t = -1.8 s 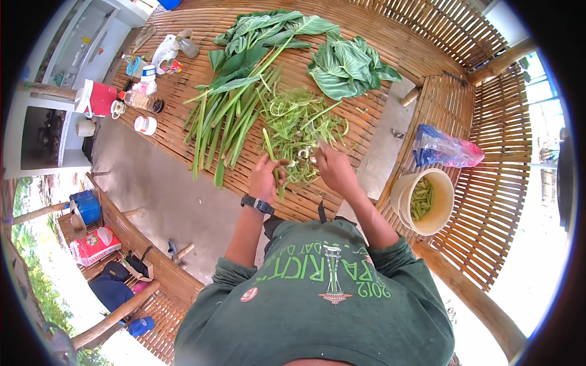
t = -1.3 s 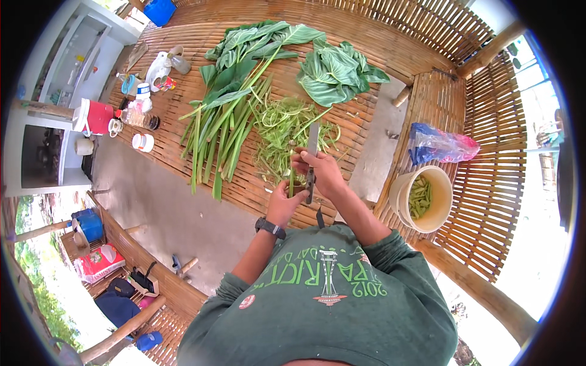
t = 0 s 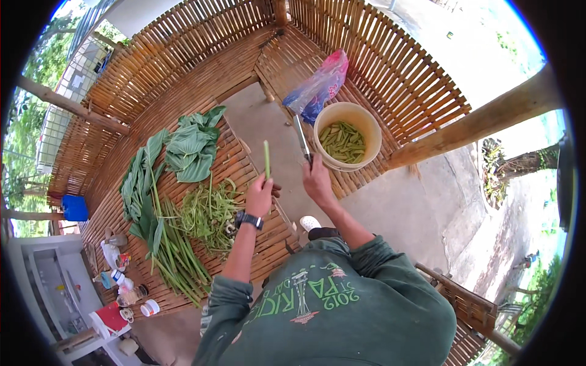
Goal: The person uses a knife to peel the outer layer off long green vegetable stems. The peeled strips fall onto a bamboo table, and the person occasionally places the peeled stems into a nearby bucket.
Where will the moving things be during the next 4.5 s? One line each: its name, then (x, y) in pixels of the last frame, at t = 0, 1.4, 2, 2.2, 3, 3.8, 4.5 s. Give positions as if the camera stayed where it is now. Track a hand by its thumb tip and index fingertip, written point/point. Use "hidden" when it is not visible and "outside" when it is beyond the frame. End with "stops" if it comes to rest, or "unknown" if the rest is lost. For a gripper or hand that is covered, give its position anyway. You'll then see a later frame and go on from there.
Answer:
kitchen knife: (306, 151) (350, 153) (341, 196) (326, 189) (238, 200) (209, 258) (193, 175)
short green stem: (267, 161) (343, 122) hidden hidden hidden hidden hidden
long green stem: (211, 191) (211, 191) (211, 191) (211, 191) (179, 217) (190, 245) (216, 262)
left hand: (272, 182)/(274, 178) (341, 122)/(336, 117) (304, 179)/(303, 176) (241, 200)/(239, 196) (188, 218)/(188, 217) (190, 248)/(192, 244) (211, 263)/(210, 257)
right hand: (304, 161)/(307, 157) (347, 160)/(350, 160) (338, 203)/(341, 201) (324, 194)/(324, 187) (243, 207)/(243, 198) (215, 262)/(201, 252) (196, 182)/(192, 177)

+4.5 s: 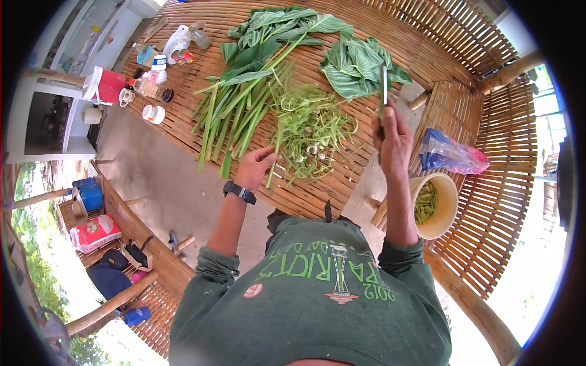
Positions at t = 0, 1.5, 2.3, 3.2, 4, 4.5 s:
kitchen knife: (383, 102) (405, 103) (295, 166) (321, 132) (289, 172) (383, 92)
long green stem: (275, 157) (279, 151) (285, 140) (270, 138) (285, 139) (285, 158)
left hand: (273, 154)/(275, 147) (274, 163)/(272, 150) (276, 143)/(283, 136) (266, 152)/(271, 143) (276, 149)/(284, 142) (278, 166)/(285, 153)
right hand: (382, 112)/(375, 100) (412, 105)/(394, 104) (301, 176)/(295, 154) (331, 146)/(333, 125) (299, 182)/(291, 163) (386, 100)/(379, 90)

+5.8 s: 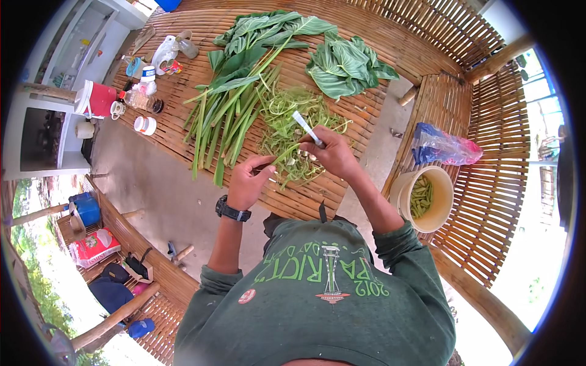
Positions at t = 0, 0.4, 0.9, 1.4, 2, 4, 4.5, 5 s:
kitchen knife: (313, 136) (361, 143) (429, 176) (318, 139) (318, 167) (450, 208) (380, 178) (326, 138)
long green stem: (284, 154) (310, 144) (297, 155) (287, 165) (198, 144) hidden hidden hidden
left hand: (272, 168)/(274, 159) (278, 166)/(279, 156) (287, 166)/(289, 158) (289, 169)/(291, 160) (205, 149)/(204, 145) unknown
right hand: (303, 146)/(304, 144) (364, 118)/(359, 120) (424, 173)/(427, 171) (309, 146)/(314, 149) (319, 176)/(323, 174) (451, 203)/(454, 206) (373, 178)/(379, 172) (323, 150)/(322, 143)

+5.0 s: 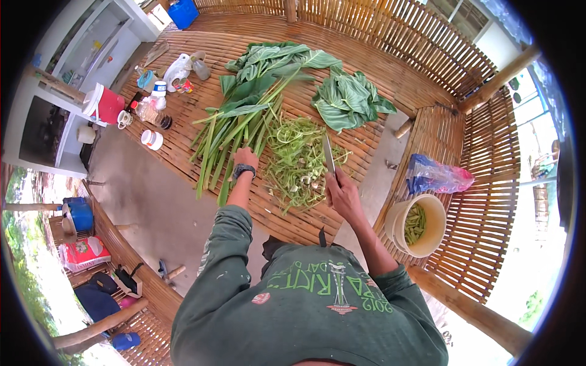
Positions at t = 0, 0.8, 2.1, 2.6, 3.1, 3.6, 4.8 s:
kitchen knife: (331, 167) (303, 207) (289, 198) (343, 151) (286, 197) (282, 199) (337, 148)
thick green stem: (247, 134) (270, 153) (280, 162) (278, 172) (270, 165) (271, 165) (268, 179)
left hand: (252, 154)/(249, 152) (268, 167)/(263, 162) (271, 155)/(281, 161) (272, 167)/(277, 162) (262, 159)/(272, 165) (264, 157)/(274, 162) (262, 172)/(268, 169)
right hand: (328, 178)/(327, 171) (303, 203)/(305, 198) (294, 210)/(292, 186) (339, 163)/(338, 148) (295, 207)/(291, 180) (291, 210)/(284, 190) (339, 153)/(337, 140)

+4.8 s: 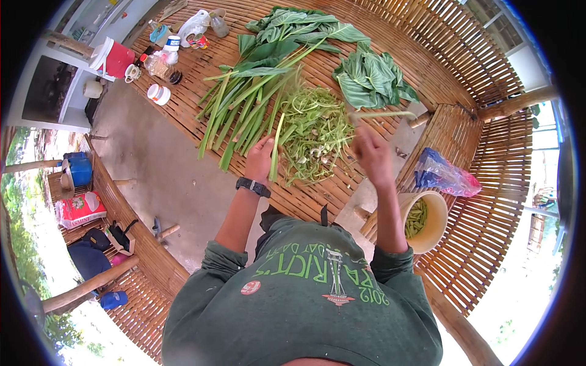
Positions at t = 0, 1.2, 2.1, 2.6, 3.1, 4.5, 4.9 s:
kitchen knife: (356, 125) (307, 147) (290, 171) (306, 144) (421, 107) (289, 162) (351, 139)
thick green stem: (277, 146) (291, 139) (286, 134) (286, 145) (276, 151) (283, 130) (272, 135)
left hand: (271, 139)/(277, 136) (285, 129)/(288, 134) (280, 129)/(288, 135) (286, 130)/(290, 133) (274, 145)/(284, 141) (282, 139)/(282, 130) (274, 138)/(272, 131)
right hand: (358, 131)/(357, 117) (318, 158)/(317, 138) (298, 181)/(293, 158) (317, 152)/(305, 144) (426, 104)/(413, 109) (298, 174)/(292, 148) (357, 131)/(349, 147)

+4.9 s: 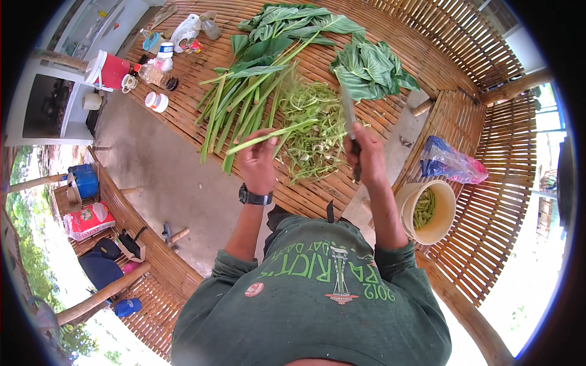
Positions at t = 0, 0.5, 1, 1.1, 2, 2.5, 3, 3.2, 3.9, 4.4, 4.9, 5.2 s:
kitchen knife: (353, 135) (327, 134) (304, 138) (308, 136) (301, 132) (316, 146) (315, 149) (337, 141) (416, 185) (441, 245) (362, 159) (353, 151)
thick green stem: (271, 135) (260, 129) (274, 140) (275, 140) (283, 143) (259, 129) (286, 131) (288, 134) (381, 145) hidden hidden hidden
slender green stem: (273, 110) (273, 110) (273, 110) (273, 110) (273, 110) (273, 110) (273, 110) (273, 110) (273, 110) (273, 110) (300, 137) (291, 138)
left hand: (274, 138)/(270, 131) (264, 132)/(256, 125) (281, 140)/(273, 134) (281, 140)/(273, 134) (285, 143)/(280, 137) (258, 129)/(251, 123) (291, 135)/(288, 126) (283, 129)/(283, 124) (388, 154)/(387, 146) (394, 196)/(396, 183) (280, 147)/(276, 134) (277, 149)/(273, 136)
right hand: (358, 125)/(351, 143) (331, 144)/(337, 126) (308, 148)/(311, 128) (310, 146)/(313, 127) (305, 143)/(308, 122) (316, 147)/(313, 157) (310, 156)/(317, 150) (325, 147)/(326, 152) (410, 176)/(402, 178) (441, 239)/(444, 240) (369, 159)/(356, 147) (364, 151)/(344, 135)

